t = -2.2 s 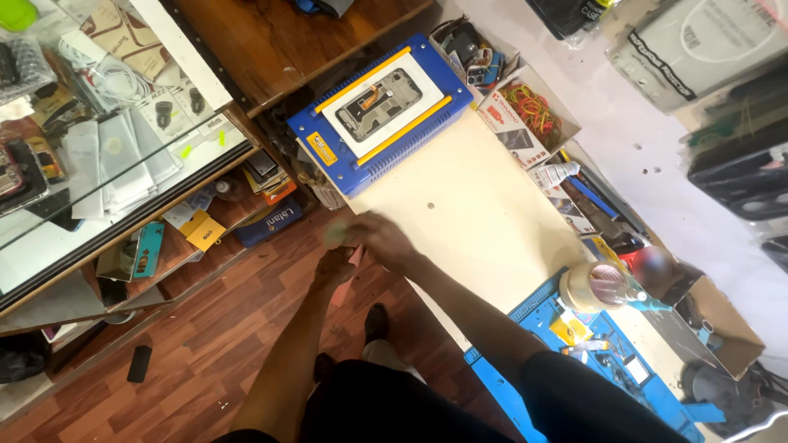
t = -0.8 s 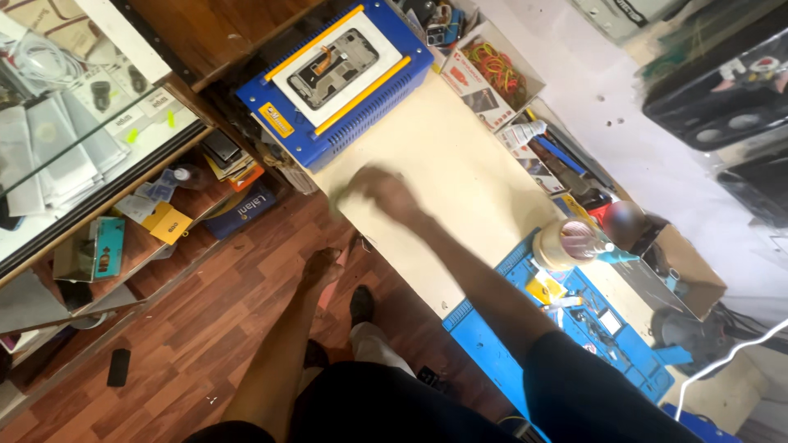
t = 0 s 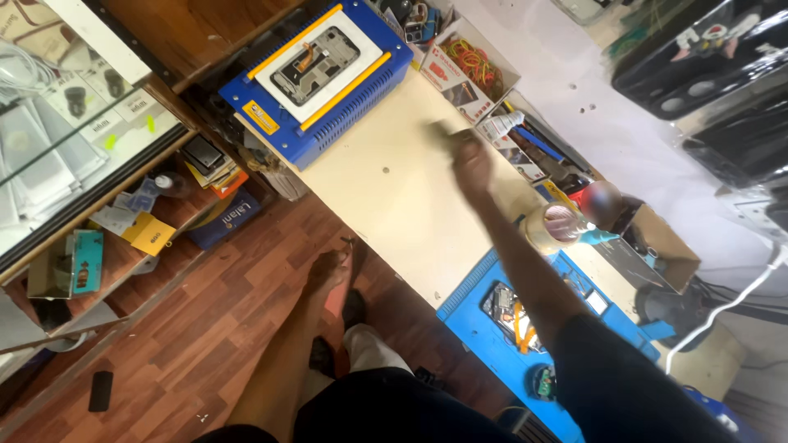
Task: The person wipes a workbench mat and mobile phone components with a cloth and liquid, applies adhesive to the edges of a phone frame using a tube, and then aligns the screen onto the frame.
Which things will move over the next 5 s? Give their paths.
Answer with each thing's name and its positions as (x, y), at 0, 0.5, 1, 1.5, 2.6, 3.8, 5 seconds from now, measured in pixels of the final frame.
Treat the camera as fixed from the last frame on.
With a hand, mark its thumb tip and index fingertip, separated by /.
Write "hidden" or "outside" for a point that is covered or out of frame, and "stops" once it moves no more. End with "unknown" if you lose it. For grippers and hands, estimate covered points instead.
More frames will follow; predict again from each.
small greenish wiping cloth: (440, 134) (354, 226) (310, 204) (386, 164) (502, 193) (460, 239) (428, 217)
red rubber mat: (340, 281) (330, 278) (323, 266) (325, 265) (347, 312) (394, 212) (382, 206)
left hand: (343, 267)/(344, 258) (337, 267)/(337, 259) (328, 256)/(332, 251) (328, 253)/(329, 251) (363, 293)/(355, 298) (354, 202)/(350, 157) (327, 224)/(347, 165)
right hand: (463, 156)/(455, 144) (390, 214)/(377, 210) (351, 206)/(334, 190) (399, 174)/(391, 165) (507, 198)/(511, 188) (467, 237)/(473, 237) (434, 227)/(431, 226)

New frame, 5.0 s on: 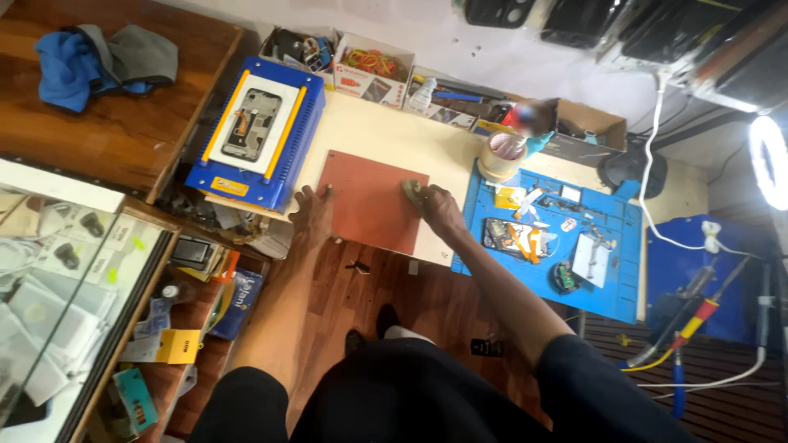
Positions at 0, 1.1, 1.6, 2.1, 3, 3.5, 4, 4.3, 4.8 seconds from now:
small greenish wiping cloth: (412, 191) (440, 169) (435, 174) (404, 199) (360, 276) (344, 209) (337, 184) (334, 183) (315, 219)
red rubber mat: (372, 202) (407, 193) (404, 195) (396, 196) (390, 196) (385, 188) (379, 195) stops
left hand: (336, 240)/(328, 185) (362, 240)/(342, 181) (351, 232)/(337, 183) (348, 240)/(321, 189) (325, 236)/(317, 193) (305, 227)/(303, 195) (304, 228)/(304, 197) (310, 228)/(298, 216) (312, 232)/(313, 232)
right hand: (421, 195)/(418, 196) (449, 182)/(436, 178) (445, 189)/(433, 186) (431, 202)/(419, 204) (386, 269)/(370, 267) (366, 220)/(346, 214) (350, 195)/(338, 191) (350, 162)/(337, 177) (335, 193)/(320, 196)

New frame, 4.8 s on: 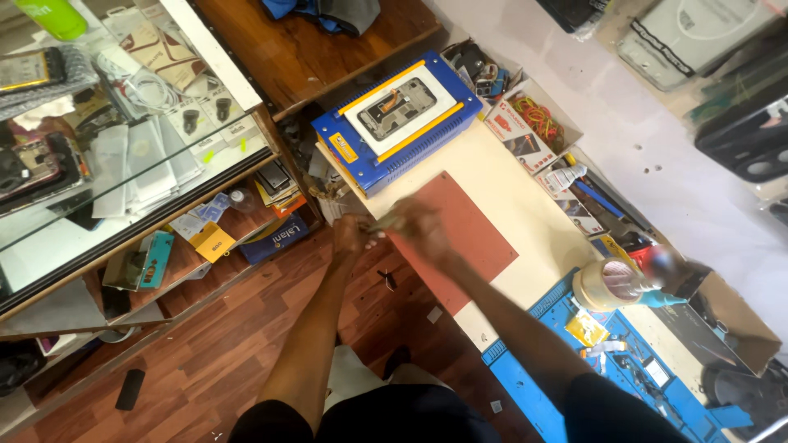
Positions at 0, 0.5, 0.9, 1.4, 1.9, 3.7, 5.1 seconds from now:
small greenish wiping cloth: (385, 223) (371, 228) (423, 183) (449, 169) (464, 165) (455, 315) (507, 173)
left hand: (374, 230)/(376, 230) (378, 228)/(375, 227) (378, 228)/(378, 226) (372, 229)/(378, 227) (377, 226)/(379, 230) (437, 263)/(433, 262) (424, 260)/(421, 268)
right hand: (418, 212)/(403, 206) (386, 227)/(378, 221) (431, 191)/(421, 184) (438, 175)/(437, 167) (462, 168)/(453, 172) (485, 323)/(474, 312) (495, 186)/(494, 175)

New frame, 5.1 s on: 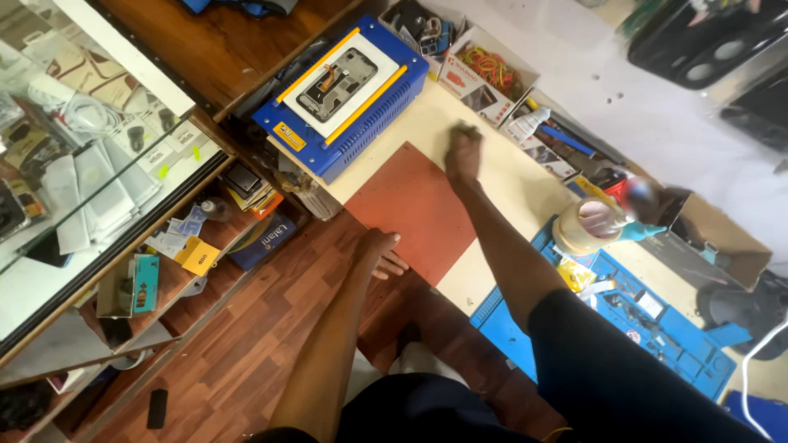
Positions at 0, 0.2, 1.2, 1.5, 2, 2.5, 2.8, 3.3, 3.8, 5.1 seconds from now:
small greenish wiping cloth: (461, 132) (402, 136) (557, 274) (608, 292) (601, 263) (600, 265) (608, 271) (608, 273) (595, 257) (454, 98)
stack of tape rolls: (589, 225) (589, 225) (589, 225) (598, 229) (622, 220) (636, 225) (629, 226) (628, 225) (615, 204) (428, 88)
small bottle of pink liquid: (602, 219) (602, 219) (602, 219) (612, 225) (632, 215) (643, 221) (645, 225) (639, 228) (615, 207) (461, 66)
left hand: (394, 235)/(394, 243) (393, 235)/(393, 244) (519, 251)/(516, 227) (568, 251)/(574, 211) (578, 241)/(596, 196) (587, 245)/(613, 199) (589, 239)/(604, 200) (586, 232)/(606, 197) (579, 216)/(593, 182) (418, 103)/(404, 92)
right hand: (452, 148)/(449, 136) (393, 149)/(395, 145) (574, 263)/(573, 257) (606, 260)/(660, 258) (601, 234)/(655, 212) (613, 227)/(641, 222) (623, 232)/(646, 226) (618, 234)/(646, 226) (593, 214)/(626, 195) (458, 68)/(480, 61)

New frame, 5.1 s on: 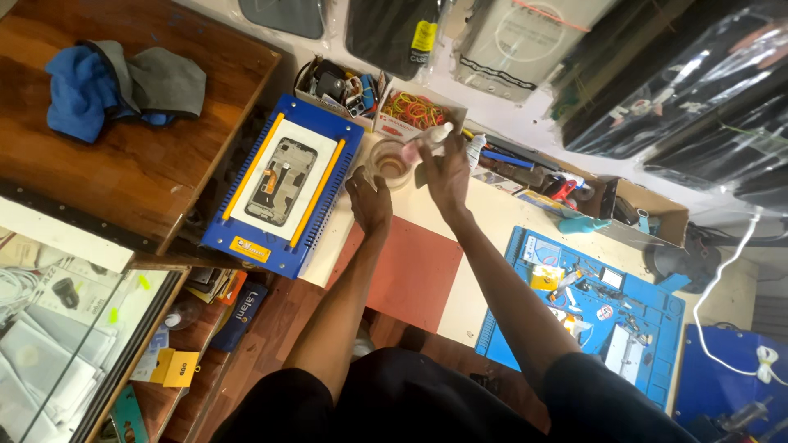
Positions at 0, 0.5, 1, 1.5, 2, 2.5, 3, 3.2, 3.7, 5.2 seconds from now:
small greenish wiping cloth: (421, 175) (432, 204) (422, 200) (411, 189) (425, 192) (416, 205) (402, 174) (400, 180) hidden hidden
stack of tape rolls: (388, 164) (391, 159) (393, 159) (389, 161) (385, 157) (376, 146) stops
small bottle of pink liquid: (421, 146) (432, 174) (425, 169) (401, 155) (398, 156) (387, 159) (389, 149) (392, 151) (376, 136) (376, 136)
left hand: (380, 177)/(360, 166) (393, 169)/(369, 159) (390, 172)/(381, 164) (393, 172)/(377, 162) (395, 173)/(379, 168) (378, 189)/(355, 174) (369, 196)/(358, 179) (371, 200)/(363, 184) (116, 269)/(132, 259) outside
right hand: (418, 146)/(437, 132) (428, 177)/(446, 164) (421, 169)/(442, 150) (403, 155)/(414, 137) (419, 168)/(427, 146) (403, 179)/(410, 161) (389, 154)/(398, 115) (386, 161)/(402, 121) (117, 293)/(108, 282) outside

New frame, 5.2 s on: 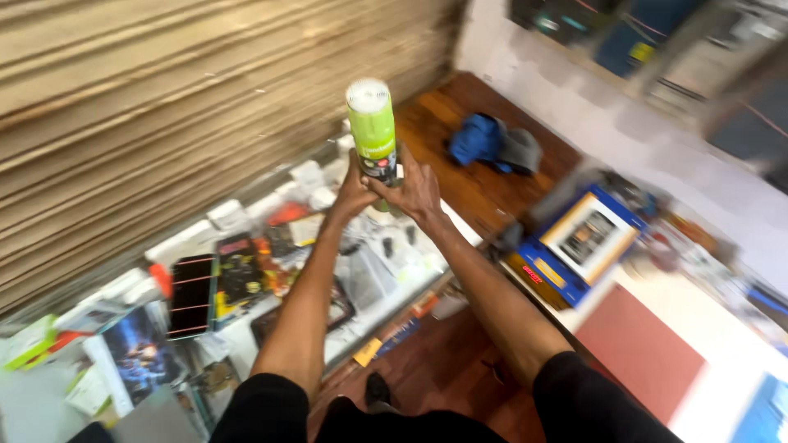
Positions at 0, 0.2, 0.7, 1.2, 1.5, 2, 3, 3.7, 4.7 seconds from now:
small greenish wiping cloth: hidden hidden (714, 432) (766, 363) outside outside (752, 341) hidden hidden
stack of tape rolls: (659, 256) (659, 256) (659, 256) (659, 256) (659, 256) (659, 256) (695, 265) (755, 280) (737, 269)
small bottle of pink liquid: (665, 252) (665, 252) (665, 252) (665, 252) (665, 252) (665, 252) (680, 263) hidden (731, 269)
green spray can: (374, 141) (474, 213) outside outside outside outside outside outside (720, 225)
left hand: (391, 190)/(371, 148) (451, 258)/(454, 210) (661, 376)/(668, 331) (710, 341)/(693, 315) (736, 319)/(711, 307) (728, 323)/(701, 309) (679, 296)/(647, 258) (660, 287)/(660, 284) (653, 266)/(636, 252)
right hand: (366, 183)/(394, 141) (446, 238)/(479, 203) (702, 382)/(766, 367) (761, 320)/outside (760, 297)/outside outside (745, 303)/(787, 293) (730, 315)/(746, 317) (721, 279)/(715, 286)

